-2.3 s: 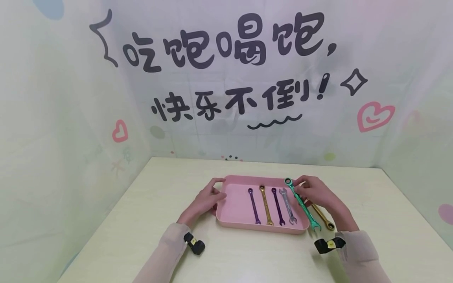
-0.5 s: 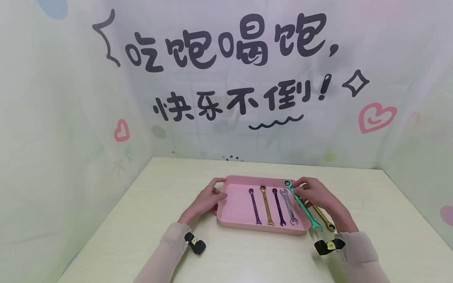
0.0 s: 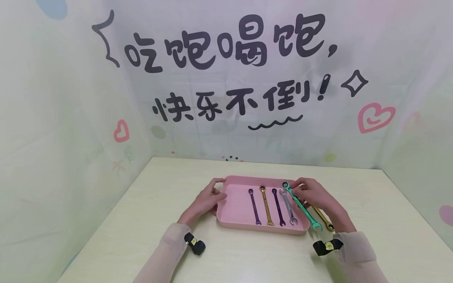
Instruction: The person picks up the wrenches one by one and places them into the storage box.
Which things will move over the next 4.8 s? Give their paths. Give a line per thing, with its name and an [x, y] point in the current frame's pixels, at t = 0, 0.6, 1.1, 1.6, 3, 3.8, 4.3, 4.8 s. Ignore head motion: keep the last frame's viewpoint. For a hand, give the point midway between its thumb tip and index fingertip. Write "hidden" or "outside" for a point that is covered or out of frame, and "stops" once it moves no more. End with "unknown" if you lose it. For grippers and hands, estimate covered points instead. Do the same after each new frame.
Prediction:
green ratchet wrench: [301, 206] [301, 206] [301, 206] [301, 205] [280, 197] [254, 201] [248, 204] [249, 204]
right hand: [285, 190] [285, 190] [285, 190] [286, 189] [270, 186] [247, 195] [241, 204] [239, 204]

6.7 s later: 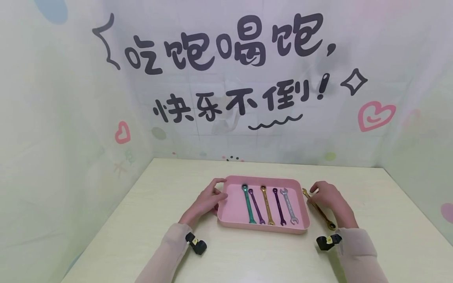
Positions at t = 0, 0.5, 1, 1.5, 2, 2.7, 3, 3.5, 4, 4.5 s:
large gold ratchet wrench: [319, 208] [318, 209] [319, 210] [317, 202] [317, 198] [315, 195] [314, 188] [311, 190] stops
right hand: [303, 196] [302, 200] [303, 202] [305, 193] [305, 187] [306, 184] [305, 182] [302, 183] stops

